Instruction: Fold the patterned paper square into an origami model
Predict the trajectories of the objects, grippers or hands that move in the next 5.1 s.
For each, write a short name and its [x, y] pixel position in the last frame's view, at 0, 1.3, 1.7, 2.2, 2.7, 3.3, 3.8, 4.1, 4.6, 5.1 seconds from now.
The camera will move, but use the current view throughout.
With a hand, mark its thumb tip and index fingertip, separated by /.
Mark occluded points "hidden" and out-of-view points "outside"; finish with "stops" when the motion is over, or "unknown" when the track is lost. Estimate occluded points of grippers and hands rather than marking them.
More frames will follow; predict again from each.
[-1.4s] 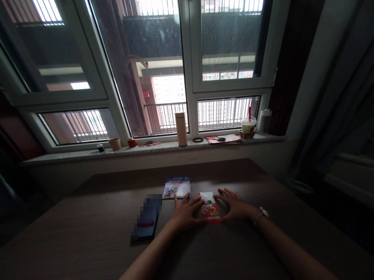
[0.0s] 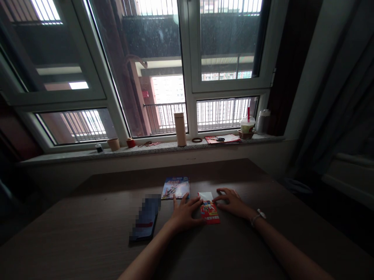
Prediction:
right hand: [218, 205]/[214, 201] [214, 200]/[211, 195] [214, 207]/[212, 195] [219, 221]/[213, 197] [220, 225]/[213, 198] [217, 204]/[216, 203] [216, 200]/[213, 197] [215, 199]/[212, 193] [215, 201]/[208, 195] [216, 204]/[211, 200]

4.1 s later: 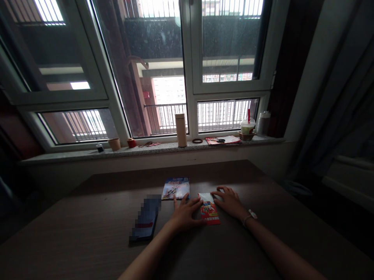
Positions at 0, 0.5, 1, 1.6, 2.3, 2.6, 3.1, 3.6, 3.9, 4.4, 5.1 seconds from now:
right hand: [215, 200]/[212, 194] [215, 202]/[208, 195] [216, 205]/[211, 201] [214, 211]/[212, 210] [211, 206]/[210, 201] [215, 208]/[212, 205] [213, 202]/[212, 201] [209, 206]/[204, 204] [209, 207]/[205, 205] stops

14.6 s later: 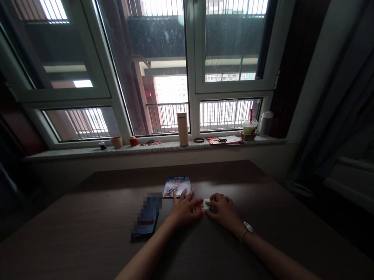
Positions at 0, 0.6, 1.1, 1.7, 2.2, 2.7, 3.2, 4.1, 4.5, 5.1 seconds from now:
right hand: [207, 211]/[205, 204] [207, 211]/[206, 205] [209, 207]/[205, 203] [212, 207]/[209, 208] [212, 210]/[209, 209] [216, 203]/[214, 204] [219, 198]/[217, 198] [216, 197]/[216, 199] [214, 200]/[216, 200] [209, 208]/[214, 199]

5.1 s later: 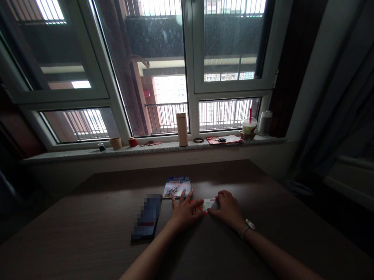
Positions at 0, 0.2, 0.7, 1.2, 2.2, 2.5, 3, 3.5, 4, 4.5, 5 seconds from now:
right hand: [210, 208]/[215, 200] [208, 211]/[215, 200] [210, 208]/[216, 200] [209, 209]/[216, 200] [210, 210]/[216, 201] [213, 204]/[217, 200] [219, 196]/[220, 194] [218, 196]/[216, 195] [215, 201]/[217, 199] [209, 210]/[215, 200] [210, 210]/[214, 201]

